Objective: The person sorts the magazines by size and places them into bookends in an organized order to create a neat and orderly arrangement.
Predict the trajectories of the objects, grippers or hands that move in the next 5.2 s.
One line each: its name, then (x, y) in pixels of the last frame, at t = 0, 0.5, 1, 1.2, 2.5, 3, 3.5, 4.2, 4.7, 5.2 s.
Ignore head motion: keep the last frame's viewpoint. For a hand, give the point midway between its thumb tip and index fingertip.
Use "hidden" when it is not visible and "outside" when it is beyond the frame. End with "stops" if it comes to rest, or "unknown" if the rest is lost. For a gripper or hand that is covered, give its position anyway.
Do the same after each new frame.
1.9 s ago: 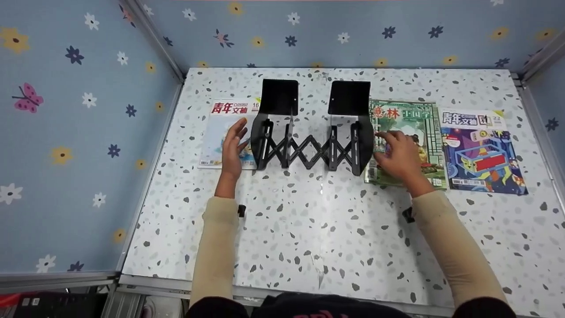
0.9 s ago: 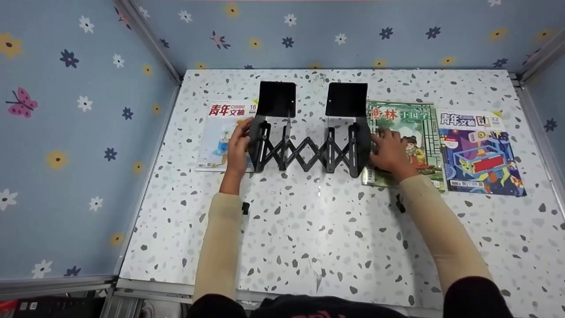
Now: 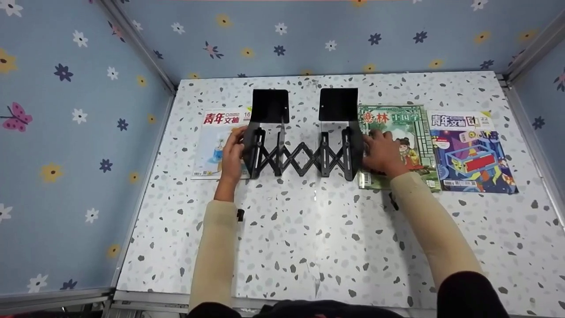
right hand: (354, 143) (352, 139) (352, 138) (356, 140) (350, 150) (356, 139) (359, 145) (356, 152) (354, 171) (354, 175)

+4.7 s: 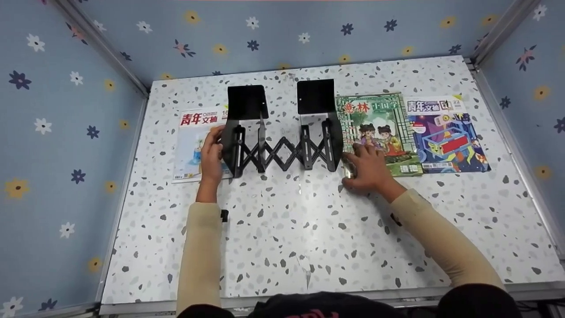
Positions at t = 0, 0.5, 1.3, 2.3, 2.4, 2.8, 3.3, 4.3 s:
right hand: (336, 162) (336, 166) (338, 163) (343, 153) (344, 153) (349, 145) (351, 143) (348, 132)

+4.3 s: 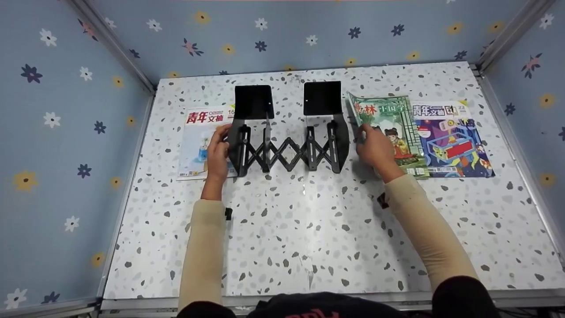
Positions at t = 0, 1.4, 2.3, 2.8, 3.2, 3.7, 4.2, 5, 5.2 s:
green illustrated magazine: (385, 135) (390, 135) (390, 134) (393, 133) (396, 130) (399, 124) (409, 117) (417, 104) (414, 102)
right hand: (354, 134) (366, 124) (363, 123) (371, 122) (382, 121) (395, 119) (409, 116) (421, 112) (420, 112)

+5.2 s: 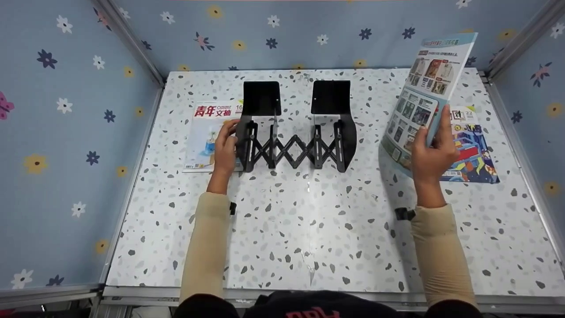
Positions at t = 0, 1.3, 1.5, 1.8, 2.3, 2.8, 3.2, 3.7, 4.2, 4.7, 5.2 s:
green illustrated magazine: (423, 103) (414, 77) (408, 73) (377, 69) (330, 70) (303, 82) (290, 81) (277, 81) (282, 92) (283, 96) (284, 97)
right hand: (429, 114) (419, 104) (412, 101) (383, 96) (338, 94) (306, 97) (289, 100) (280, 110) (282, 116) (278, 125) (278, 132)

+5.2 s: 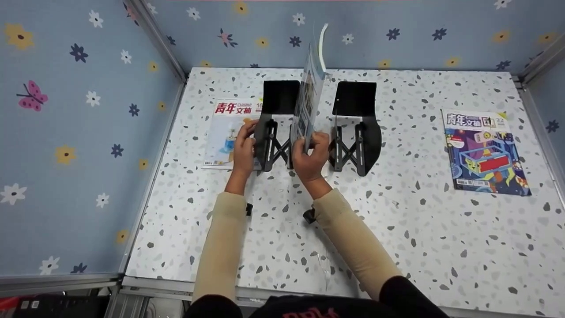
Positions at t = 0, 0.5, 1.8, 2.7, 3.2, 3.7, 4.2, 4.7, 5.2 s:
green illustrated magazine: (309, 97) (304, 100) (305, 105) (300, 109) stops
right hand: (300, 133) (296, 138) (292, 143) (293, 143) (291, 141) (291, 140) (294, 140) (301, 141) (312, 139)

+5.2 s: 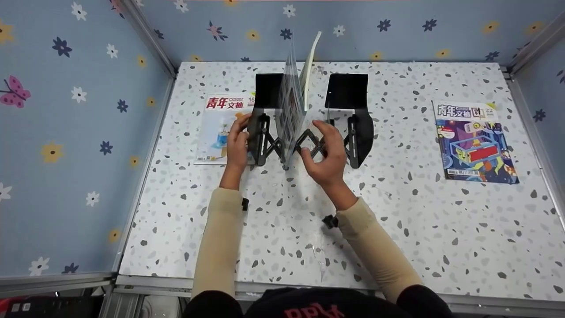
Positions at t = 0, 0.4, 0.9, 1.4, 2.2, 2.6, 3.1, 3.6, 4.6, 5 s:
right hand: (304, 131) (312, 125) (340, 116) (371, 109) (400, 109) (414, 112) (428, 124) (432, 135) (432, 137) (433, 131)

